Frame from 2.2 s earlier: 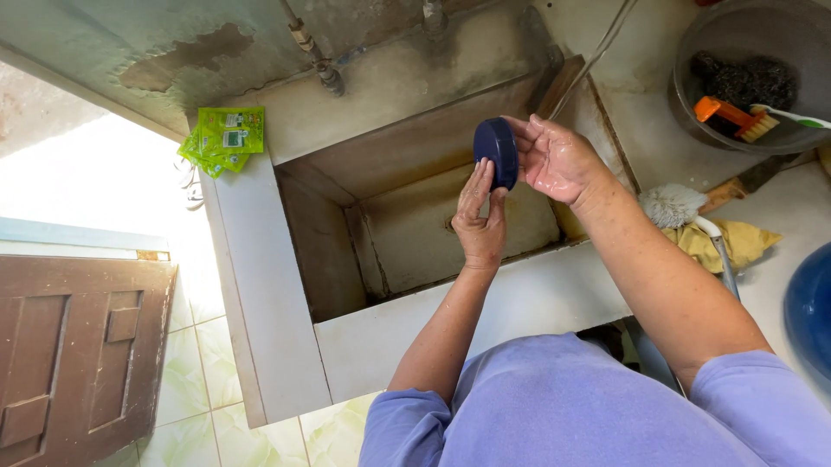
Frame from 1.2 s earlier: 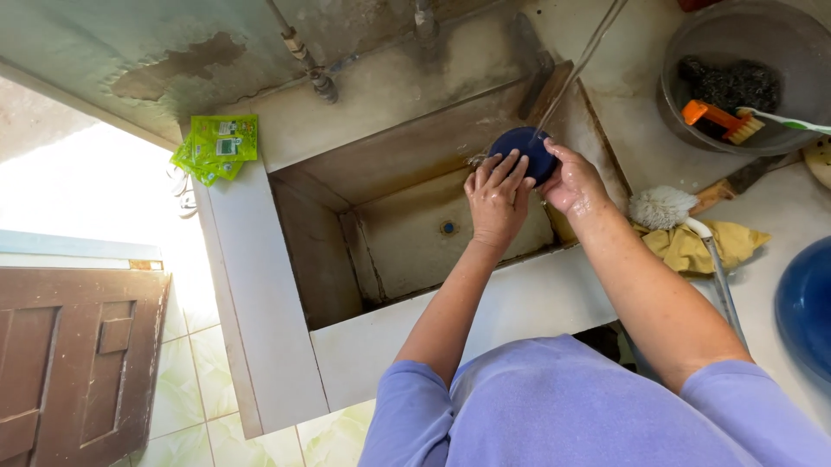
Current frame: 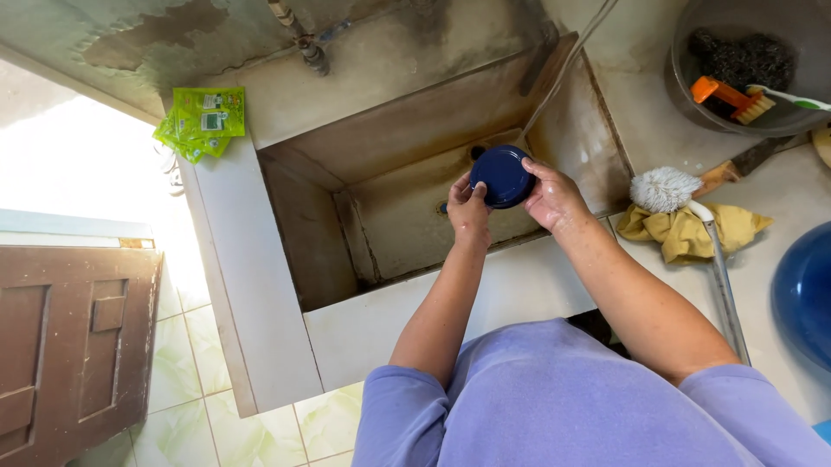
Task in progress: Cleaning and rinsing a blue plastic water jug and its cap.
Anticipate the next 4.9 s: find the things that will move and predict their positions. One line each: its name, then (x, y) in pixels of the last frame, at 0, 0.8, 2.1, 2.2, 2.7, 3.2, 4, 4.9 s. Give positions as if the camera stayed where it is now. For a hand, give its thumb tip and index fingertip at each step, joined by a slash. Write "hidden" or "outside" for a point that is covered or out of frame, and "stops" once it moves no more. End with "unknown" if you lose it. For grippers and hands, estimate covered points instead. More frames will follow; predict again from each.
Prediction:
dark blue plastic jug cap: (503, 176) (531, 149) (499, 132) (500, 132) (523, 146) (541, 137) (532, 131) (506, 145)
left hand: (482, 184)/(472, 174) (489, 141)/(517, 142) (488, 142)/(511, 126) (486, 143)/(507, 127) (496, 152)/(519, 141) (513, 122)/(517, 108) (515, 136)/(506, 121) (497, 150)/(484, 135)
right hand: (528, 159)/(518, 157) (515, 190)/(516, 161) (490, 120)/(502, 92) (485, 127)/(502, 95) (519, 110)/(532, 117) (549, 180)/(537, 168) (552, 175)/(535, 163) (525, 154)/(527, 144)

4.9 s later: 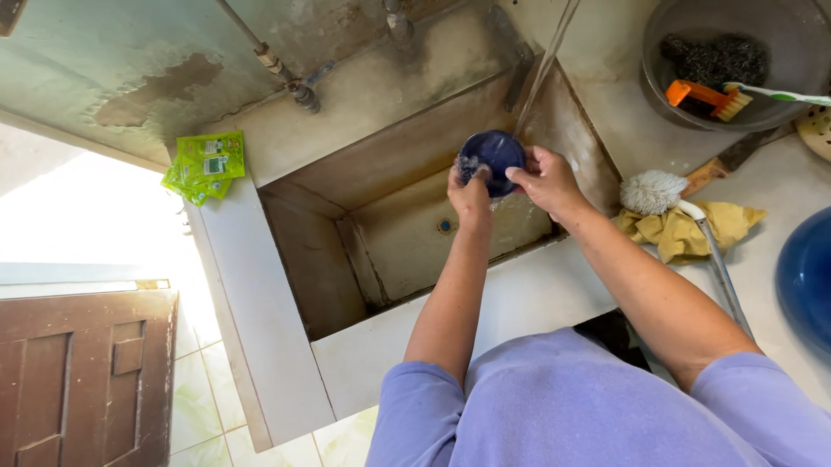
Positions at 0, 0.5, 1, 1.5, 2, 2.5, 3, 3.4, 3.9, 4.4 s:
dark blue plastic jug cap: (492, 163) (517, 166) (507, 167) (510, 166) (509, 163) (502, 173) (503, 172) (503, 171) (505, 169) (490, 162)
left hand: (485, 168)/(471, 156) (496, 171)/(489, 157) (489, 169)/(482, 161) (499, 173)/(488, 161) (492, 163)/(479, 151) (487, 178)/(476, 171) (482, 174)/(473, 165) (482, 175)/(473, 165) (486, 171)/(473, 158) (462, 164)/(486, 156)
right hand: (510, 170)/(510, 160) (529, 178)/(529, 171) (520, 182)/(516, 178) (516, 183)/(522, 166) (526, 183)/(519, 179) (519, 183)/(516, 179) (520, 184)/(518, 183) (521, 184)/(518, 182) (520, 186)/(513, 175) (505, 181)/(507, 152)

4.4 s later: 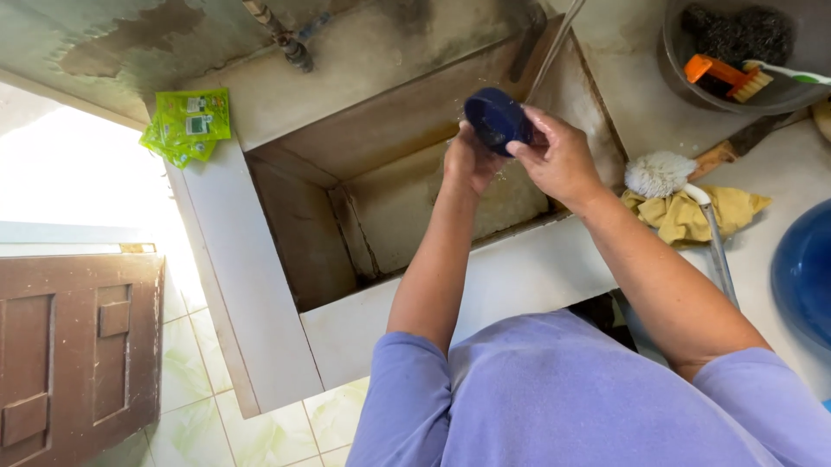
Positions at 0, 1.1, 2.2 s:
dark blue plastic jug cap: (497, 121) (518, 142) (502, 141)
left hand: (466, 122)/(492, 114) (498, 159)/(491, 152) (493, 166)/(487, 157)
right hand: (512, 143)/(518, 110) (534, 153)/(530, 154) (516, 159)/(519, 143)

